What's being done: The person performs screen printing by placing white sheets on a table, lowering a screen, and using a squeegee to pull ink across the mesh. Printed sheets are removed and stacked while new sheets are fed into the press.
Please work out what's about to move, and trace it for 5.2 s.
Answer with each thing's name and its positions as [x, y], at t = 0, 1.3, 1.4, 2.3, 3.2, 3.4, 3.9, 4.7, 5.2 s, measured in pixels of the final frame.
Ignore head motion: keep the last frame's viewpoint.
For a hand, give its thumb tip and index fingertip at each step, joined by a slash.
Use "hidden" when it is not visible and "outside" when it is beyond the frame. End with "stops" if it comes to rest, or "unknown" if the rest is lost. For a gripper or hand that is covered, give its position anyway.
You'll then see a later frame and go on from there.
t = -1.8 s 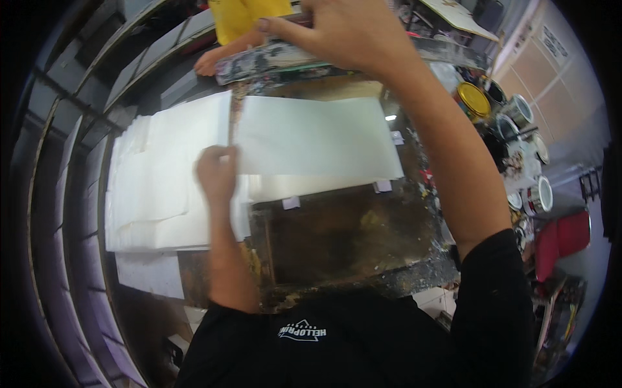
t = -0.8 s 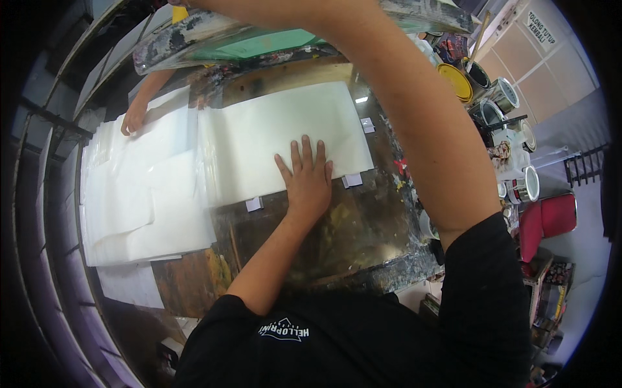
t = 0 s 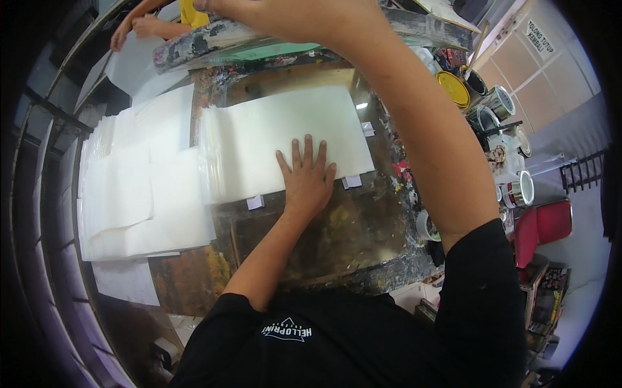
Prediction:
screen printing frame with green mesh: [301, 47] [313, 129] [311, 127] [309, 113] [277, 57] [271, 48] [261, 52] [288, 36] [293, 44]
wooden squeegee: hidden [304, 176] [297, 144] [294, 159] [268, 4] outside [274, 9] hidden hidden
translucent white sheet: [287, 139] [287, 139] [287, 139] [287, 139] [289, 139] [277, 129] [149, 176] [148, 130] [148, 130]
left hand: [332, 167]/[321, 142] [288, 224]/[250, 190] [287, 226]/[249, 191] [263, 187]/[229, 164] [304, 197]/[255, 173] [253, 153]/[223, 139] [109, 190]/[99, 177] [324, 174]/[318, 150] [323, 174]/[315, 149]
right hand: outside/[289, 13] [314, 184]/[303, 172] [305, 152]/[295, 141] [279, 175]/[306, 145] [221, 11]/[280, 18] [219, 6]/[282, 12] [232, 25]/[293, 17] outside/[286, 5] outside

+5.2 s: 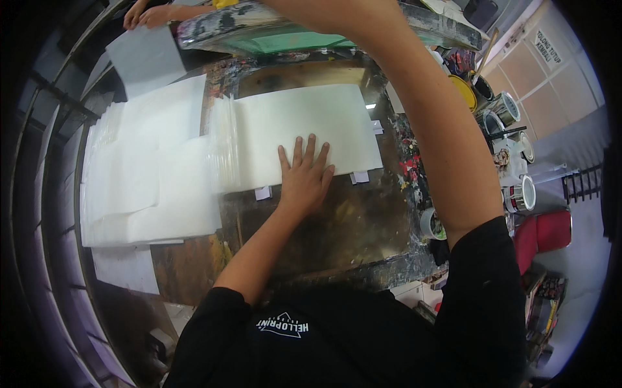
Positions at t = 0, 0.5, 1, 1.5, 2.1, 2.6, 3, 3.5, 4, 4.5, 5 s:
screen printing frame with green mesh: [316, 39] [326, 113] [323, 122] [321, 117] [307, 79] [309, 36] [296, 46] [318, 50] [323, 37] [308, 52] [319, 75]
wooden squeegee: hidden [313, 159] [305, 108] [304, 100] [292, 41] [289, 18] outside outside outside [277, 1] [289, 32]
translucent white sheet: [299, 133] [299, 133] [299, 133] [299, 133] [299, 133] [299, 133] [297, 134] [250, 123] [196, 100] stops
left hand: [331, 168]/[324, 144] [294, 198]/[256, 163] [296, 217]/[259, 179] [295, 212]/[256, 177] [255, 142]/[233, 122] [237, 177]/[229, 174] [250, 166]/[242, 168] [151, 150]/[137, 151] [337, 169]/[331, 143] [301, 146]/[272, 119] [351, 196]/[331, 153]
right hand: outside [325, 165]/[315, 144] [309, 118]/[302, 106] [307, 110]/[304, 97] [247, 57]/[304, 43] outside/[316, 8] outside/[305, 19] [238, 2]/[309, 16] outside/[307, 9] [232, 12]/[288, 12] [244, 40]/[304, 38]

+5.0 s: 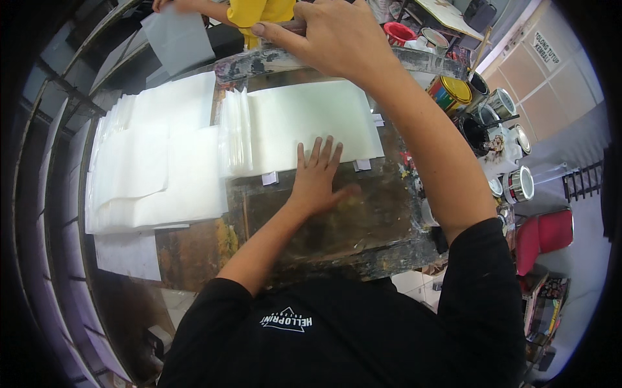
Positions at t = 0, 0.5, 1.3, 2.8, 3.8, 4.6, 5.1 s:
screen printing frame with green mesh: [326, 64] [319, 56] [327, 118] [310, 50] [312, 52] [316, 48] [312, 46]
wooden squeegee: [299, 27] [308, 93] [315, 159] [294, 10] [297, 14] [293, 8] [295, 8]
translucent white sheet: [303, 124] [303, 124] [303, 124] [303, 124] [304, 127] [309, 128] [259, 113]
left hand: [354, 185]/[335, 145] [360, 199]/[341, 150] [301, 206]/[264, 169] [257, 163]/[253, 152] [239, 147]/[235, 149] [256, 151]/[249, 150] [172, 124]/[168, 130]
right hand: [262, 31]/[312, 34] [261, 21]/[315, 28] [320, 167]/[313, 153] [257, 20]/[312, 25] [262, 20]/[307, 21] [262, 8]/[317, 21] [260, 12]/[309, 13]

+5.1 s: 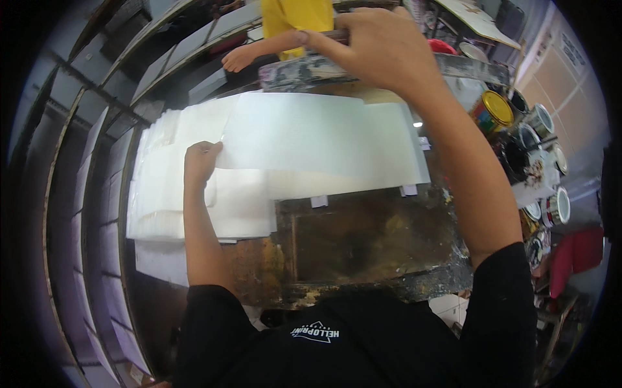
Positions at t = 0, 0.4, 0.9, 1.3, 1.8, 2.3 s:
screen printing frame with green mesh: [360, 76] [355, 65] [368, 59] [364, 64] [376, 130] [372, 138]
wooden squeegee: [340, 36] [348, 30] [356, 91] [359, 132] [360, 170] [354, 134]
translucent white sheet: [306, 134] [235, 118] [235, 118] [235, 118] [235, 118] hidden
left hand: [220, 143]/[216, 148] [315, 161]/[308, 146] [385, 182]/[380, 158] [384, 181]/[377, 156] [345, 206]/[312, 170] [345, 228]/[314, 190]
right hand: [306, 42]/[354, 40] [310, 36]/[365, 42] [302, 17]/[363, 36] [298, 16]/[360, 33] [373, 174]/[365, 158] [362, 143]/[355, 131]

